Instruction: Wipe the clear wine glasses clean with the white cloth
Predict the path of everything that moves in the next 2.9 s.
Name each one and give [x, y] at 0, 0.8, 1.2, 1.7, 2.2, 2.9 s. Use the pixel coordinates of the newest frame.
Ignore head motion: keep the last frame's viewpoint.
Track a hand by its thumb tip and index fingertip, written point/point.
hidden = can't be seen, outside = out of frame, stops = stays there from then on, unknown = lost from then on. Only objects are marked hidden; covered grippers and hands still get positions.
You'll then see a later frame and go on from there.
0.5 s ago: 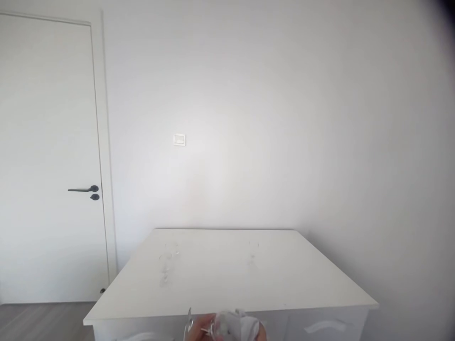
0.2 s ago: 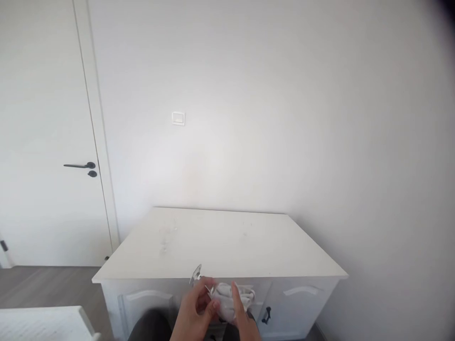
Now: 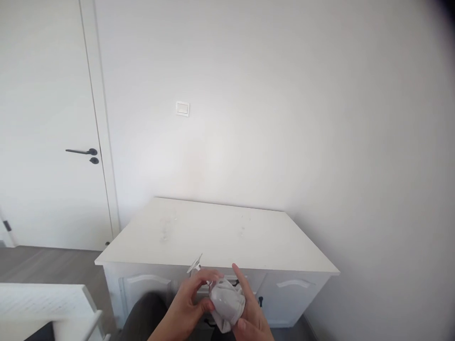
white cloth: [227, 304] [231, 302] [234, 316] [235, 319] [235, 322] [237, 325]
clear wine glass: [215, 290] [221, 297] [225, 324] [227, 332] stops
left hand: [214, 301]/[217, 280] [214, 306]/[221, 285] [224, 332]/outside [228, 333]/outside [226, 337]/outside outside
right hand: [246, 316]/[233, 267] [239, 299]/[237, 283] [246, 326]/[237, 301] unknown

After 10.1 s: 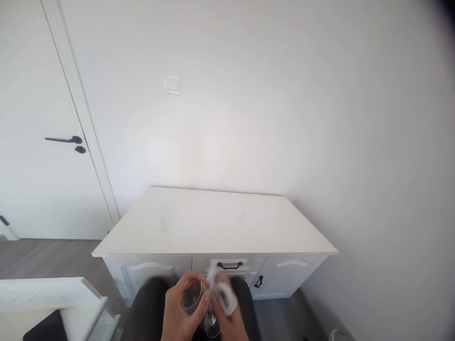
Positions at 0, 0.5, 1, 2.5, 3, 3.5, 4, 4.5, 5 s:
white cloth: [223, 294] [212, 310] [200, 328] [224, 312] [199, 314] [212, 304] outside outside [210, 313]
clear wine glass: [198, 301] [205, 319] [200, 293] [202, 306] [188, 302] [185, 312] [190, 328] [183, 315] [183, 312]
left hand: [209, 290]/[205, 290] [220, 322]/[218, 315] [210, 277]/[212, 280] [218, 299]/[217, 285] [202, 288]/[199, 286] [198, 301]/[197, 292] [212, 327]/[210, 318] [198, 305]/[198, 302] [184, 304]/[181, 292]
right hand: [219, 297]/[218, 278] outside/[195, 335] outside/[184, 333] [224, 301]/[210, 290] [203, 318]/[190, 309] [202, 327]/[199, 300] outside outside/[187, 340] [214, 311]/[208, 303]

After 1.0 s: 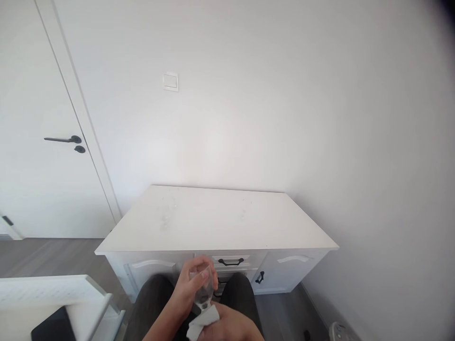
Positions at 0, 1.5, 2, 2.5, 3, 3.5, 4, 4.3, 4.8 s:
white cloth: [203, 321] [226, 306] [202, 308] [214, 298] outside outside [212, 307] [220, 308] [226, 305]
clear wine glass: [203, 288] [206, 302] [191, 298] [189, 308] [194, 323] [187, 311] [186, 307] [198, 323] [197, 307]
left hand: [212, 272]/[214, 276] [220, 294]/[219, 280] [204, 283]/[201, 281] [201, 295]/[199, 287] [215, 320]/[213, 312] [201, 300]/[200, 297] [187, 299]/[184, 288] [210, 316]/[209, 305] [204, 296]/[199, 287]
right hand: [194, 335]/[188, 326] [225, 296]/[212, 285] [206, 312]/[193, 303] [205, 320]/[202, 295] outside outside/[191, 333] [216, 305]/[210, 297] [213, 300]/[209, 312] [220, 310]/[225, 278]

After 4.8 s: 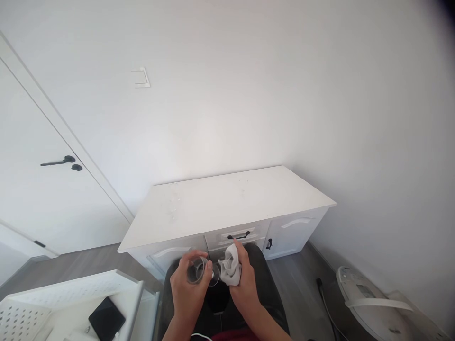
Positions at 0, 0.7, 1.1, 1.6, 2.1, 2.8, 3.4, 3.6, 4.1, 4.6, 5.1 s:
white cloth: [230, 266] [228, 272] [258, 201] [255, 195] [253, 197] [248, 200] [244, 204] [243, 204] [244, 204] [243, 204] [241, 208]
clear wine glass: [203, 271] [226, 263] [258, 191] [254, 186] [252, 188] stops
clear wine glass: [171, 211] [171, 211] [171, 211] [171, 211] [171, 211] [171, 211] [171, 211] [171, 211] [169, 209] [169, 209] [192, 229]
left hand: [208, 262]/[203, 257] [231, 283]/[223, 255] [222, 282]/[221, 287] [226, 295]/[224, 302] [228, 297]/[229, 302] [227, 299]/[228, 309] [153, 231]/[159, 228] [151, 225]/[160, 222] [152, 217]/[163, 212] [161, 214]/[171, 210] [186, 227]/[188, 221]
right hand: [226, 271]/[226, 247] [225, 267]/[222, 265] [255, 203]/[256, 202] [255, 197]/[255, 195] [255, 200]/[254, 194] [250, 203]/[249, 197] [247, 207]/[246, 202] [247, 207]/[245, 202] [248, 208]/[246, 202] [247, 207]/[246, 202] [241, 204]/[243, 205]

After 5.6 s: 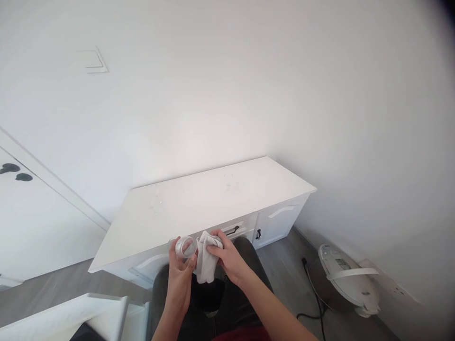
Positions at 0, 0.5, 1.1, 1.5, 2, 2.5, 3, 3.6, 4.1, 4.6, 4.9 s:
white cloth: [206, 258] [208, 266] [199, 260] [210, 251] [205, 260] [209, 252] [213, 252] [214, 255] [213, 261] stops
clear wine glass: [186, 249] [185, 249] [161, 248] [171, 248] [190, 247] [194, 248] [196, 257] [197, 264] [198, 264] [199, 266] [197, 268]
left hand: [192, 252]/[180, 237] [194, 253]/[186, 238] [179, 249]/[161, 237] [180, 249]/[170, 237] [197, 259]/[193, 243] [195, 259]/[186, 241] [180, 254]/[181, 253] [182, 262]/[181, 276] [179, 259]/[179, 274] [183, 259]/[183, 268] [183, 259]/[182, 265]
right hand: [208, 247]/[211, 240] [213, 236]/[200, 238] [219, 236]/[213, 239] [224, 235]/[217, 234] [202, 284]/[208, 238] [210, 248]/[212, 234] [206, 268]/[206, 242] [208, 267]/[205, 248] [208, 288]/[201, 252] [209, 290]/[200, 266] [209, 300]/[192, 281]

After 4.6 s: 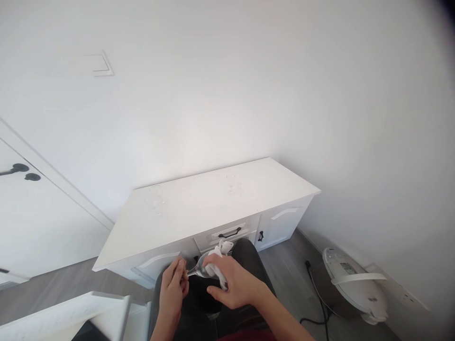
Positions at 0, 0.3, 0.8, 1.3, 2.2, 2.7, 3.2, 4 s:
white cloth: [218, 263] [214, 264] [212, 269] [216, 263] [244, 229] [215, 251] [219, 263] [212, 268]
clear wine glass: [201, 267] [199, 269] [198, 274] [202, 273] [201, 256] [204, 253] [214, 270] [212, 270]
left hand: [186, 259]/[185, 269] [185, 260]/[184, 266] [190, 266]/[183, 279] [198, 266]/[195, 279] [201, 264]/[202, 280] [210, 265]/[213, 279] [215, 278]/[223, 297] [221, 282]/[214, 301]
right hand: [212, 292]/[202, 267] [211, 301]/[194, 282] [209, 306]/[193, 291] [209, 286]/[198, 273] [243, 234]/[246, 219] [221, 254]/[221, 249] [224, 263]/[218, 245] [210, 270]/[209, 262]

